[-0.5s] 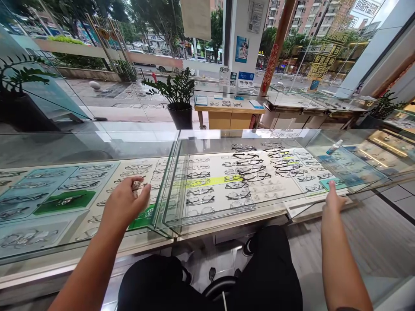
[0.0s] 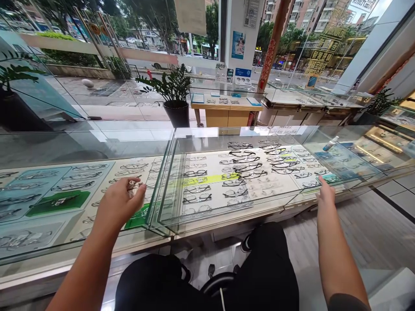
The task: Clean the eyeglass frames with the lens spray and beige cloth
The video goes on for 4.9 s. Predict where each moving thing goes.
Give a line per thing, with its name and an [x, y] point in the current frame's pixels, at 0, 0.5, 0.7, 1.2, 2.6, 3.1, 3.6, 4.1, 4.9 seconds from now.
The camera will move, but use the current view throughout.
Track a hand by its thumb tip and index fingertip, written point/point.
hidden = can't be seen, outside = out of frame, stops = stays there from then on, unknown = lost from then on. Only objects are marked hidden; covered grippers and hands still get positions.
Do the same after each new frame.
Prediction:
black half-rim eyeglasses: [285, 170] [285, 170] [285, 170] [287, 169] [202, 141] [203, 149] [204, 146] [213, 149] [203, 146]
left hand: [145, 186]/[140, 183] [145, 185]/[140, 183] [145, 185]/[140, 183] [144, 187]/[141, 184] [198, 142]/[195, 148] [200, 147]/[201, 153] [200, 145]/[200, 149] [184, 142]/[182, 148] [203, 146]/[199, 154]

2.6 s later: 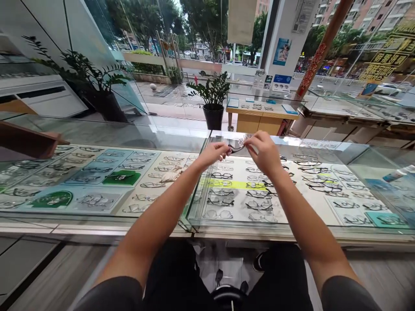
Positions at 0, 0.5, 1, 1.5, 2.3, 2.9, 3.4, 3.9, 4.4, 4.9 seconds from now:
black half-rim eyeglasses: [237, 146] [237, 154] [238, 150] [247, 155] [239, 151] [237, 147] [234, 145] stops
small lens spray bottle: [397, 175] [397, 175] [397, 175] [397, 175] [397, 175] [397, 175] [397, 175] [397, 175] [388, 178] [361, 150]
left hand: [234, 147]/[230, 152] [236, 153]/[235, 159] [237, 151]/[235, 154] [222, 145]/[219, 151] [239, 153]/[233, 159] [229, 143]/[224, 147] [224, 138]/[220, 144] stops
right hand: [247, 143]/[243, 146] [244, 154]/[238, 156] [241, 151]/[240, 152] [248, 154]/[250, 157] [244, 151]/[246, 154] [254, 141]/[254, 143] [330, 138]/[329, 139] [376, 155]/[388, 156] [386, 161]/[404, 162] [362, 146]/[363, 142]

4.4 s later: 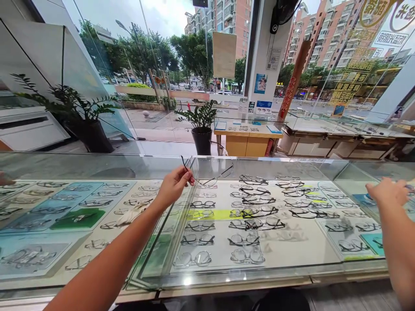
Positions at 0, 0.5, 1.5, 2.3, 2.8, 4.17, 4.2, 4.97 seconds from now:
black half-rim eyeglasses: [205, 177] [206, 177] [197, 178] [206, 177] [207, 179] [217, 182] [217, 181] [210, 183]
small lens spray bottle: [372, 197] [335, 172] [196, 202] [196, 204] [196, 204] [173, 184] [172, 184] [176, 186]
left hand: [193, 172]/[191, 177] [193, 171]/[192, 175] [178, 169]/[183, 174] [192, 170]/[192, 175] [199, 175]/[198, 180] [174, 162]/[180, 185] [172, 161]/[178, 186] [178, 162]/[183, 177]
right hand: [366, 178]/[383, 178] [338, 166]/[338, 162] [199, 196]/[201, 187] [221, 176]/[213, 164] [221, 173]/[219, 171] [217, 177]/[221, 176] [216, 178]/[220, 177] [205, 185]/[209, 185]

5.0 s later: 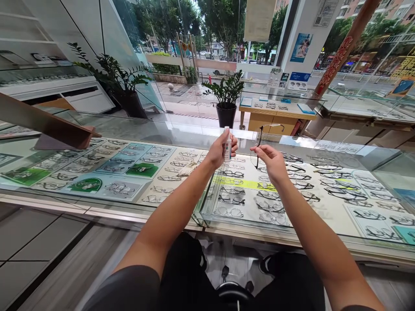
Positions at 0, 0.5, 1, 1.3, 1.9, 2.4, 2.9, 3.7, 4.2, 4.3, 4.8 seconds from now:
black half-rim eyeglasses: [258, 149] [256, 150] [247, 156] [246, 158] [258, 154] [258, 154] [259, 154] [259, 153] [260, 153] [260, 153] [258, 150]
small lens spray bottle: [228, 147] [229, 147] [231, 146] [232, 145] [241, 155] [224, 135] [195, 139] [195, 143] stops
beige cleaning cloth: [186, 170] [186, 170] [186, 170] [186, 170] [186, 170] [186, 170] [186, 170] [189, 172] [195, 178] [201, 172] [244, 149]
right hand: [255, 149]/[255, 151] [253, 149]/[252, 152] [246, 156]/[244, 160] [244, 158]/[243, 162] [259, 147]/[255, 149] [259, 147]/[257, 149] [258, 149]/[257, 149] [259, 148]/[258, 149] [259, 149]/[258, 150] [259, 149]/[257, 150] [257, 150]/[254, 152]

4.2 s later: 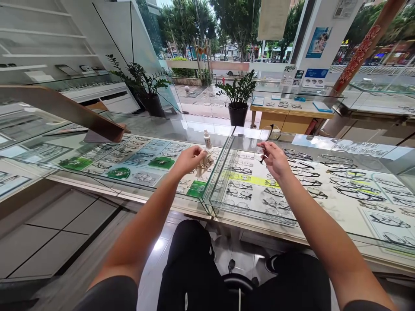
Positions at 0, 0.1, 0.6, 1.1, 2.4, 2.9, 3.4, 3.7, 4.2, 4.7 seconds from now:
black half-rim eyeglasses: [265, 147] [266, 147] [264, 144] [261, 145] [268, 105] [267, 106] [268, 104] [267, 106] [264, 106] [283, 86]
beige cleaning cloth: [204, 162] [209, 153] [244, 134] [242, 144] [256, 104] [252, 104] [251, 102] [255, 101] [253, 99] [262, 104]
left hand: [207, 153]/[202, 157] [210, 145]/[205, 149] [245, 125]/[238, 128] [247, 133]/[243, 140] [270, 92]/[267, 93] [260, 101]/[255, 101] [260, 93]/[254, 98] [264, 85]/[258, 100] [263, 85]/[258, 98] [264, 89]/[263, 106]
right hand: [264, 142]/[263, 144] [264, 142]/[263, 144] [262, 143]/[260, 146] [260, 143]/[259, 148] [273, 103]/[276, 106] [262, 108]/[264, 115] [265, 103]/[266, 113] [264, 103]/[264, 113] [262, 103]/[261, 113] [283, 83]/[279, 94]

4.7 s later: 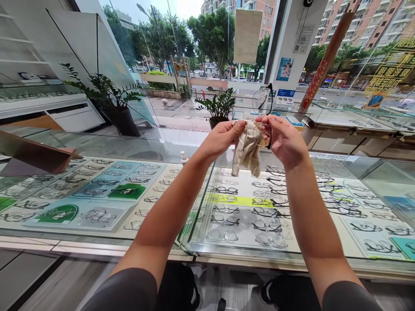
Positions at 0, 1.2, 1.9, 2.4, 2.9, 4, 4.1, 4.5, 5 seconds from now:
black half-rim eyeglasses: [265, 117] [260, 113] [261, 112] [262, 114] [265, 121] [256, 109] [254, 108] [252, 105] [251, 104]
beige cleaning cloth: [248, 148] [247, 147] [250, 144] [246, 147] [219, 145] [219, 139] stops
left hand: [246, 119]/[247, 134] [257, 124]/[253, 134] [258, 129]/[257, 131] [247, 116]/[246, 133] [235, 118]/[227, 127] [248, 121]/[229, 93] [246, 120]/[226, 91] [245, 118]/[224, 92] [241, 114]/[222, 96]
right hand: [265, 115]/[262, 123] [254, 113]/[246, 115] [257, 113]/[253, 119] [263, 114]/[256, 117] [266, 120]/[268, 129] [265, 129]/[276, 101] [264, 129]/[278, 99] [268, 120]/[281, 99] [269, 118]/[280, 99]

